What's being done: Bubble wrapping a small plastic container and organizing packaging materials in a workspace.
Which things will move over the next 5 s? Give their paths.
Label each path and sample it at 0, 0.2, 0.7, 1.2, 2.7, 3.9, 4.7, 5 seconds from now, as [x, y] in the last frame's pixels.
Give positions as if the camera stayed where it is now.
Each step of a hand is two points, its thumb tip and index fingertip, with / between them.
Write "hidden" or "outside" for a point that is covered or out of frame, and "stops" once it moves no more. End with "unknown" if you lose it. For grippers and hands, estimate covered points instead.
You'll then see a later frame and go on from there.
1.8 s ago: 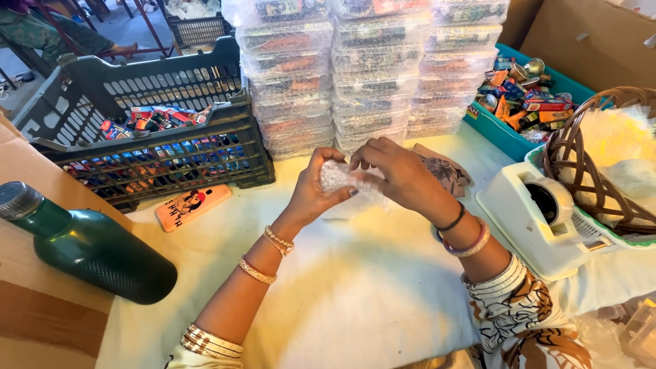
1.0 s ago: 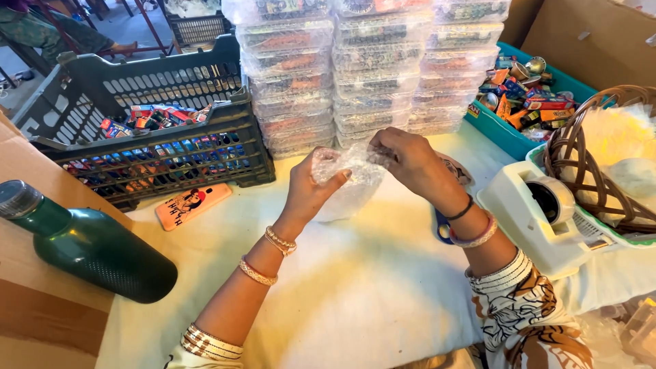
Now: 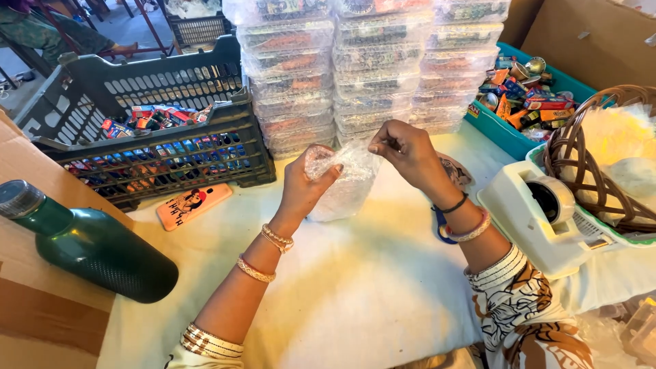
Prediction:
left hand: [341, 166]/[333, 159] [340, 166]/[332, 158] [338, 165]/[330, 157] [337, 165]/[330, 157] [345, 169]/[338, 158] [351, 176]/[340, 148] [353, 178]/[339, 145] [355, 180]/[343, 147]
right hand: [372, 147]/[379, 146] [370, 147]/[380, 146] [364, 158]/[372, 152] [367, 164]/[366, 149] [362, 158]/[368, 153] [358, 169]/[356, 155] [364, 169]/[351, 148] [371, 172]/[353, 148]

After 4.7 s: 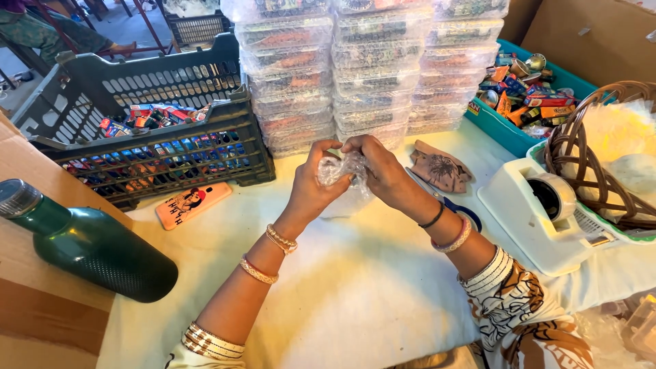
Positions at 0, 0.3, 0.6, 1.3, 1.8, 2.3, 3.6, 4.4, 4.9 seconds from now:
left hand: [352, 177]/[338, 144] [355, 179]/[342, 146] [353, 178]/[339, 145] [358, 178]/[341, 145] [357, 184]/[342, 142] [360, 188]/[337, 138] [361, 188]/[341, 137] [350, 174]/[331, 140] [329, 159]/[320, 148]
right hand: [363, 168]/[351, 147] [370, 170]/[353, 147] [360, 166]/[359, 142] [351, 169]/[348, 140] [349, 177]/[353, 169] [340, 189]/[337, 169] [346, 182]/[342, 172] [353, 173]/[352, 145] [361, 146]/[361, 126]

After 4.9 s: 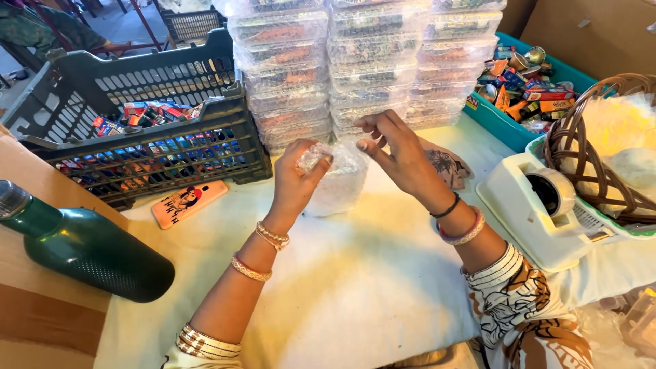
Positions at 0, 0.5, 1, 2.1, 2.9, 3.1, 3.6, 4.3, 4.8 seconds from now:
left hand: [328, 158]/[319, 147] [321, 154]/[311, 151] [324, 156]/[314, 142] [331, 152]/[324, 141] [332, 145]/[323, 136] [328, 145]/[323, 140] [332, 143]/[320, 140] [330, 145]/[324, 146] [329, 142]/[331, 135]
right hand: [360, 144]/[360, 124] [346, 152]/[348, 132] [343, 147]/[347, 133] [341, 143]/[346, 133] [350, 147]/[366, 138] [347, 146]/[358, 139] [344, 140]/[356, 135] [343, 143]/[349, 132] [343, 143]/[350, 138]

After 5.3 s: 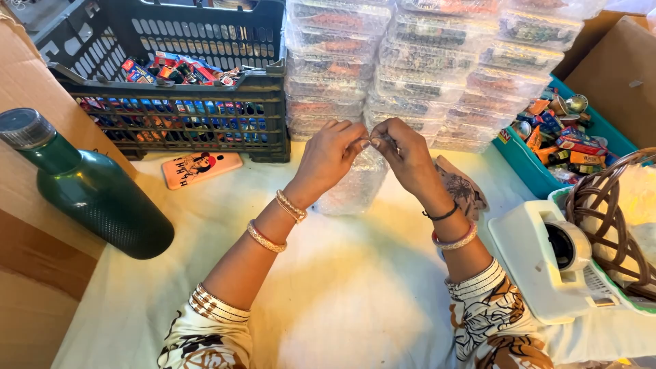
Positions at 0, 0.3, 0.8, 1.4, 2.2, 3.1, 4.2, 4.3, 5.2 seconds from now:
left hand: [362, 145]/[362, 138] [357, 144]/[364, 137] [367, 146]/[357, 135] [361, 142]/[352, 132] [371, 154]/[373, 141] [364, 155]/[357, 134] [343, 139]/[335, 130] [347, 140]/[342, 132] [349, 152]/[342, 138]
right hand: [373, 142]/[378, 135] [372, 141]/[376, 137] [394, 136]/[400, 135] [371, 152]/[378, 146] [370, 159]/[378, 150] [372, 152]/[374, 136] [379, 154]/[355, 148] [381, 154]/[356, 148] [381, 149]/[373, 122]

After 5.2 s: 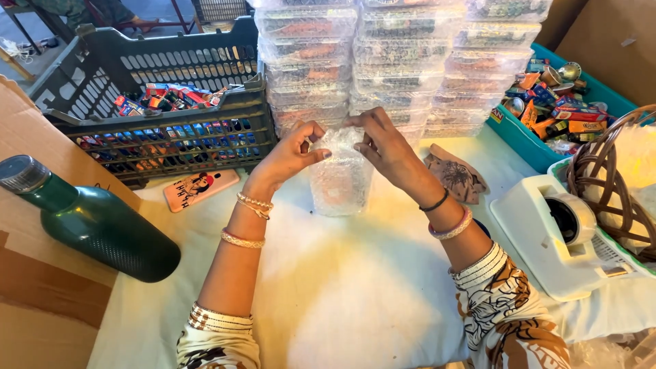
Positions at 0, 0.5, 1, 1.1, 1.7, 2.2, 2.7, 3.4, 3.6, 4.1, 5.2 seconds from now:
left hand: [330, 155]/[323, 142] [329, 151]/[327, 134] [329, 149]/[316, 139] [326, 145]/[316, 138] [320, 146]/[322, 136] [328, 142]/[325, 138] [330, 140]/[324, 142] [336, 152]/[337, 140] [335, 149]/[335, 140] [336, 145]/[334, 139] [332, 149]/[335, 138]
right hand: [359, 148]/[346, 124] [359, 148]/[350, 118] [357, 148]/[353, 139] [357, 147]/[353, 139] [358, 146]/[353, 140] [358, 147]/[354, 140] [359, 145]/[358, 117] [355, 153]/[357, 138] [354, 152]/[357, 140] [358, 150]/[362, 140] [363, 153]/[358, 135]

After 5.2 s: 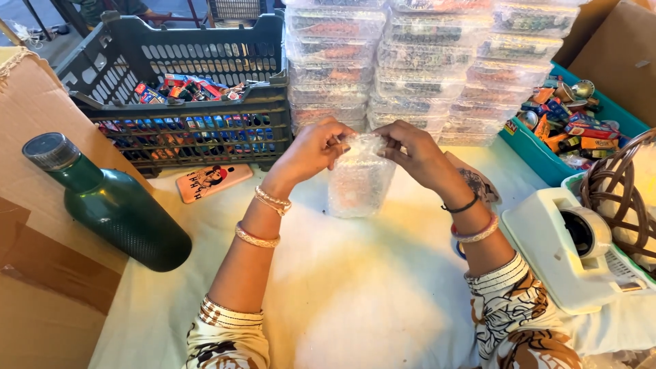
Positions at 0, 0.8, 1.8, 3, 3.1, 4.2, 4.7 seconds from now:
left hand: [349, 149]/[353, 138] [342, 148]/[345, 141] [356, 156]/[358, 146] [348, 165]/[345, 159] [348, 164]/[345, 159] [356, 158]/[351, 150] [360, 168]/[353, 155]
right hand: [380, 154]/[376, 136] [373, 151]/[382, 144] [372, 159]/[374, 146] [376, 166]/[372, 155] [376, 167]/[372, 157] [371, 148]/[362, 145] [371, 163]/[362, 147]

